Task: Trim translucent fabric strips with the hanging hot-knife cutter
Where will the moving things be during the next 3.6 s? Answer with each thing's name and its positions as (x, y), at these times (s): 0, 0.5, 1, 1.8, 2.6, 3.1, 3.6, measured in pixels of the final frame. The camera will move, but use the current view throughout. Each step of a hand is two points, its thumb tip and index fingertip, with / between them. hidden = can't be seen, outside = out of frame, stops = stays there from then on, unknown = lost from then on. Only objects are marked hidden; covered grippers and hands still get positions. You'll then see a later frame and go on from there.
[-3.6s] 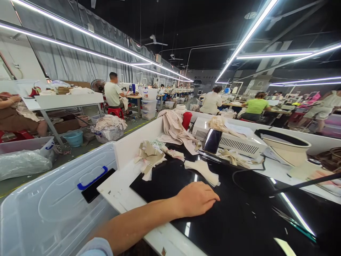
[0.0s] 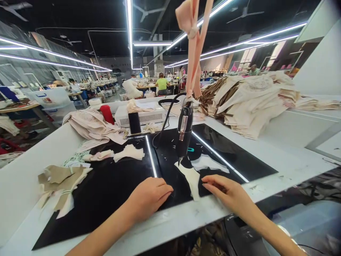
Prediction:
translucent fabric piece: (209, 164) (209, 164) (209, 164) (209, 164) (207, 175) (174, 200) (156, 205)
left hand: (168, 191)/(171, 192) (185, 193)/(189, 191) (185, 194)/(191, 188) (193, 199)/(193, 189) (178, 177)/(186, 179) (171, 197)/(170, 197) (150, 193)/(147, 198)
right hand: (204, 183)/(201, 182) (196, 185)/(192, 188) (199, 182)/(195, 189) (199, 170)/(198, 171) (212, 163)/(203, 175) (177, 189)/(172, 186) (161, 205)/(165, 210)

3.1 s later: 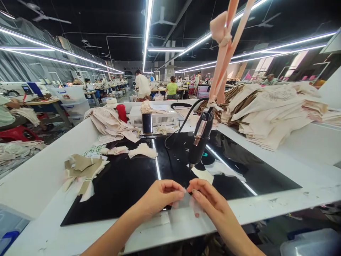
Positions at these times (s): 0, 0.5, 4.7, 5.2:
translucent fabric piece: (188, 201) (169, 204) (156, 188) (156, 188)
left hand: (189, 196)/(185, 197) (166, 189)/(162, 195) (149, 176)/(153, 174) (148, 175)/(152, 174)
right hand: (195, 189)/(188, 186) (177, 203)/(179, 209) unknown

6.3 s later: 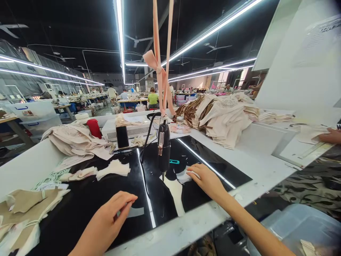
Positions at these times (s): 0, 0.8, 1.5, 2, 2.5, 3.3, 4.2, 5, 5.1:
translucent fabric piece: (184, 176) (199, 166) (155, 208) (135, 254) (130, 244) (129, 236) outside (121, 232) (124, 229)
left hand: (131, 203)/(137, 202) (130, 216)/(139, 215) (137, 233)/(146, 221) (135, 249)/(134, 250) (119, 229)/(117, 241) (108, 227)/(102, 249) (91, 246)/outside (116, 220)/(123, 223) (121, 218)/(121, 228)
right hand: (188, 172)/(185, 173) (197, 154)/(196, 157) (160, 198)/(154, 200) unknown

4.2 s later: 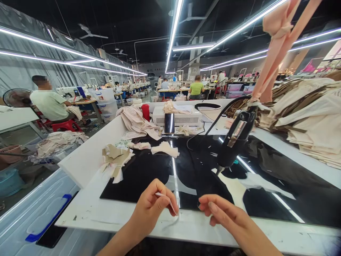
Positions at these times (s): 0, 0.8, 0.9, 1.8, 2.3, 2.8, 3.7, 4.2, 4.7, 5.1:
black hot-knife cutter: (235, 140) (235, 140) (235, 140) (235, 140) (235, 140) (235, 140) (235, 140) (235, 140) (228, 140) (223, 140)
translucent fabric piece: (173, 210) (180, 196) (182, 195) (176, 186) (176, 186) (175, 187) (177, 182) (188, 193) stops
left hand: (171, 194)/(164, 202) (181, 186)/(180, 191) (183, 186)/(178, 194) (170, 185)/(169, 187) (169, 185)/(167, 188) (169, 185)/(168, 188) (178, 186)/(179, 188) (178, 189)/(179, 188) (183, 196)/(182, 193) (183, 195)/(182, 194)
right hand: (207, 201)/(197, 203) (179, 184)/(182, 195) (181, 181)/(182, 189) (182, 184)/(180, 188) (181, 184)/(179, 188) (181, 184)/(179, 189) (181, 183)/(180, 188) (185, 183)/(179, 178) unknown

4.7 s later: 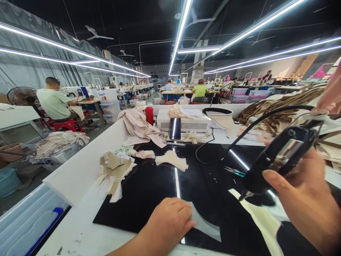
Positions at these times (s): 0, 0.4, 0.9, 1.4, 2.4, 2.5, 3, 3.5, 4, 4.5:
black hot-knife cutter: (264, 161) (254, 160) (225, 164) (225, 164) (220, 165) (220, 163) (228, 162) (277, 191) (282, 197) (288, 199)
translucent fabric piece: (201, 223) (201, 223) (201, 223) (201, 223) (201, 223) (201, 223) (201, 223) (202, 224) (210, 231) (213, 236)
translucent fabric piece: (201, 223) (201, 223) (201, 223) (201, 223) (201, 223) (201, 223) (201, 223) (202, 224) (210, 231) (213, 236)
left hand: (194, 223)/(193, 219) (195, 223)/(193, 221) (199, 225)/(193, 223) (198, 225)/(193, 219) (198, 225)/(193, 221) (198, 225)/(193, 222) (201, 231)/(194, 223) (199, 231)/(197, 221) (208, 235)/(207, 224) (213, 237)/(212, 234)

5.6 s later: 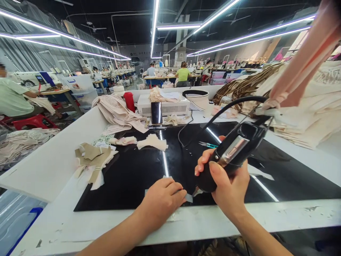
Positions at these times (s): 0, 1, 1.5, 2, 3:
black hot-knife cutter: (231, 155) (228, 154) (232, 158) (232, 150) (177, 148)
translucent fabric piece: (186, 197) (186, 197) (186, 197) (177, 191) (165, 193)
translucent fabric piece: (186, 197) (167, 181) (168, 181) (177, 191) (164, 193)
left hand: (186, 197)/(185, 194) (191, 204)/(192, 200) (191, 204)/(191, 201) (173, 198)/(175, 187) (147, 192)/(148, 192)
right hand: (207, 159)/(218, 152) (206, 159)/(216, 150) (210, 163)/(222, 142) (206, 156)/(218, 135) (158, 154)/(169, 140)

